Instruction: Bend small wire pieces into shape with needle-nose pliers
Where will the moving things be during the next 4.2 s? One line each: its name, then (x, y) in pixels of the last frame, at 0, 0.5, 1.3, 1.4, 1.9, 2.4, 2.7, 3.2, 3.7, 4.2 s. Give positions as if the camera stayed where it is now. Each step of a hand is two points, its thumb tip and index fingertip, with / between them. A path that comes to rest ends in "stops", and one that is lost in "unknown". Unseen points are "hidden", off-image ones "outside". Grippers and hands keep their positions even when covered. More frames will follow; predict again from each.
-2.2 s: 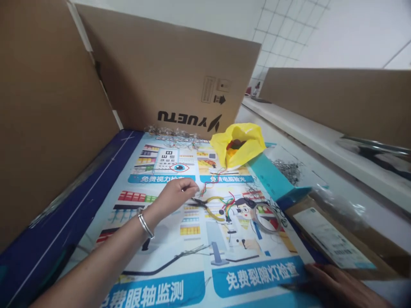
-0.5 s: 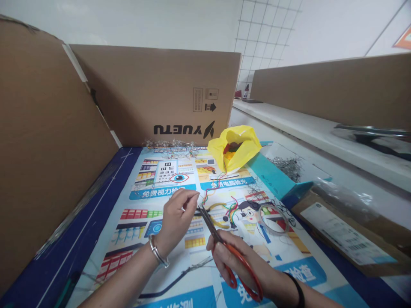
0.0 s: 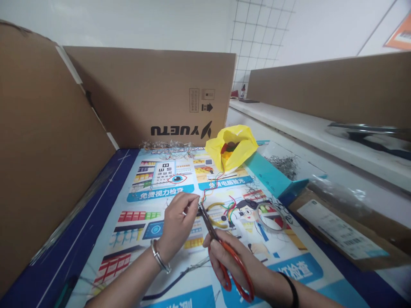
red-handled scissors: (222, 246) (225, 247) (225, 245) (225, 242) (226, 241) (225, 242) (224, 242) (223, 244) (223, 247) (217, 239)
small thin wire piece: (199, 199) (202, 203) (202, 205) (203, 206) (203, 205) (203, 206) (203, 208) (203, 206) (203, 209) (200, 205)
left hand: (196, 202)/(201, 202) (199, 205)/(203, 204) (200, 208)/(204, 206) (199, 210)/(205, 208) (200, 209)/(204, 208) (201, 208)/(204, 208) (201, 208)/(204, 210) (201, 207)/(203, 209) (201, 207)/(204, 210) (198, 203)/(200, 207)
right hand: (212, 242)/(208, 252) (212, 245)/(211, 253) (216, 243)/(217, 254) (218, 239)/(215, 254) (218, 240)/(213, 254) unknown

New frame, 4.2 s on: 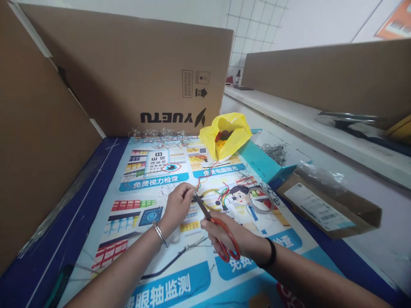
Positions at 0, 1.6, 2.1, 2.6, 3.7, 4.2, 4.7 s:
red-handled scissors: (213, 222) (218, 223) (220, 222) (222, 221) (225, 224) (244, 224) (236, 224)
small thin wire piece: (195, 192) hidden hidden (209, 200) (204, 194) (202, 193) (210, 205)
left hand: (193, 190)/(195, 194) (227, 215)/(221, 214) (226, 210)/(220, 213) (209, 200)/(205, 197) (203, 193)/(203, 194) (200, 192)/(200, 200) (215, 206)/(211, 211)
right hand: (205, 221)/(206, 233) (206, 215)/(204, 221) unknown

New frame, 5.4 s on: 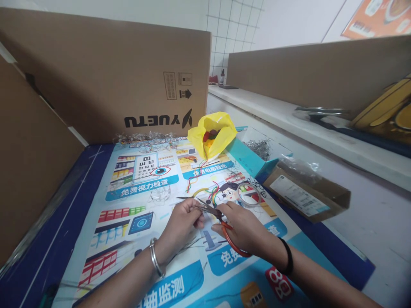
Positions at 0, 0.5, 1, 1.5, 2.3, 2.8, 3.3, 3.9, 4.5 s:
red-handled scissors: (223, 221) (223, 221) (222, 220) (225, 223) (259, 222) (249, 211) stops
small thin wire piece: (200, 208) (200, 208) (201, 208) (203, 210) (194, 203) (193, 207) (193, 200) (191, 204) (193, 201)
left hand: (203, 211)/(203, 210) (203, 212)/(204, 211) (202, 213)/(203, 212) (205, 213)/(204, 215) (196, 200)/(195, 208) (193, 203)/(190, 213) (192, 193)/(191, 201) (192, 194)/(189, 203) (193, 197)/(190, 205)
right hand: (215, 227)/(219, 216) (215, 226)/(219, 216) (216, 226)/(219, 216) (221, 223)/(221, 220) (266, 229)/(254, 215) (199, 211)/(200, 212) (195, 207)/(199, 213) (195, 208)/(196, 217) (195, 203)/(197, 207)

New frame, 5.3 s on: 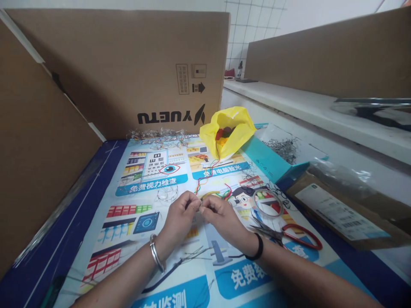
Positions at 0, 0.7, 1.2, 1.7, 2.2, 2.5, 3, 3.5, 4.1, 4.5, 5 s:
yellow-handled needle-nose pliers: (207, 197) (201, 204) (202, 202) (204, 200) (205, 201) (207, 203) (208, 207) (208, 207) (207, 208) (208, 203) (207, 204)
small thin wire piece: (200, 204) (188, 190) (182, 184) (185, 190) (190, 198) (190, 204) (191, 209) (191, 206) (193, 204) (188, 196) (189, 199)
left hand: (198, 201)/(196, 208) (188, 189)/(186, 195) (180, 184)/(182, 187) (182, 188)/(185, 195) (189, 194)/(190, 202) (189, 199)/(192, 206) (193, 204)/(193, 210) (193, 198)/(192, 205) (192, 197)/(193, 204) (186, 191)/(188, 197) (189, 192)/(189, 199)
right hand: (202, 208)/(206, 215) (214, 213)/(200, 197) (209, 204)/(207, 201) (207, 202)/(206, 193) (209, 203)/(208, 193) (212, 205)/(208, 194) (212, 204)/(208, 197) (212, 208)/(214, 201) (212, 211)/(217, 206) (211, 204)/(215, 195) (209, 206)/(212, 197)

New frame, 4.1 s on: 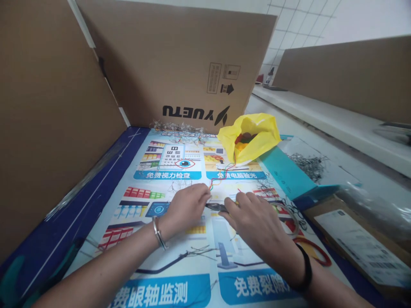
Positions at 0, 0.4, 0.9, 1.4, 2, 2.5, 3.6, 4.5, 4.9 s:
yellow-handled needle-nose pliers: (224, 209) (226, 204) (224, 204) (224, 204) (221, 208) (226, 201) (208, 176) (204, 175) (204, 176)
small thin wire piece: (207, 202) (204, 193) (204, 196) (203, 196) (204, 199) (186, 172) (180, 168) (186, 170) (185, 171)
left hand: (207, 195)/(207, 201) (204, 187)/(204, 193) (206, 189)/(205, 196) (204, 188)/(205, 195) (204, 191)/(205, 198) (185, 172)/(185, 175) (179, 168)/(180, 164) (185, 178)/(185, 170) (181, 178)/(184, 174)
right hand: (225, 212)/(231, 209) (226, 206)/(231, 198) (223, 207)/(228, 199) (223, 207)/(228, 200) (219, 211)/(226, 208) (223, 203)/(227, 205) (203, 179)/(210, 178) stops

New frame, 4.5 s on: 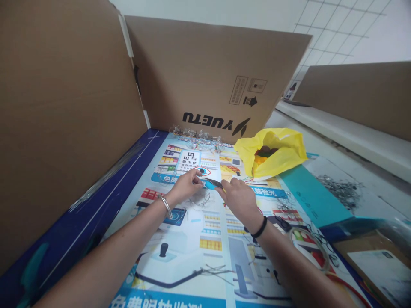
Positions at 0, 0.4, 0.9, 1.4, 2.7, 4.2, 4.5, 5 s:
left hand: (202, 186)/(202, 177) (198, 186)/(201, 182) (200, 188)/(202, 187) stops
right hand: (218, 189)/(225, 187) (219, 189)/(225, 188) (217, 191)/(223, 188) (217, 191)/(224, 188) (215, 193)/(221, 191) (220, 193)/(222, 181) (211, 185)/(203, 176) (207, 187)/(204, 187)

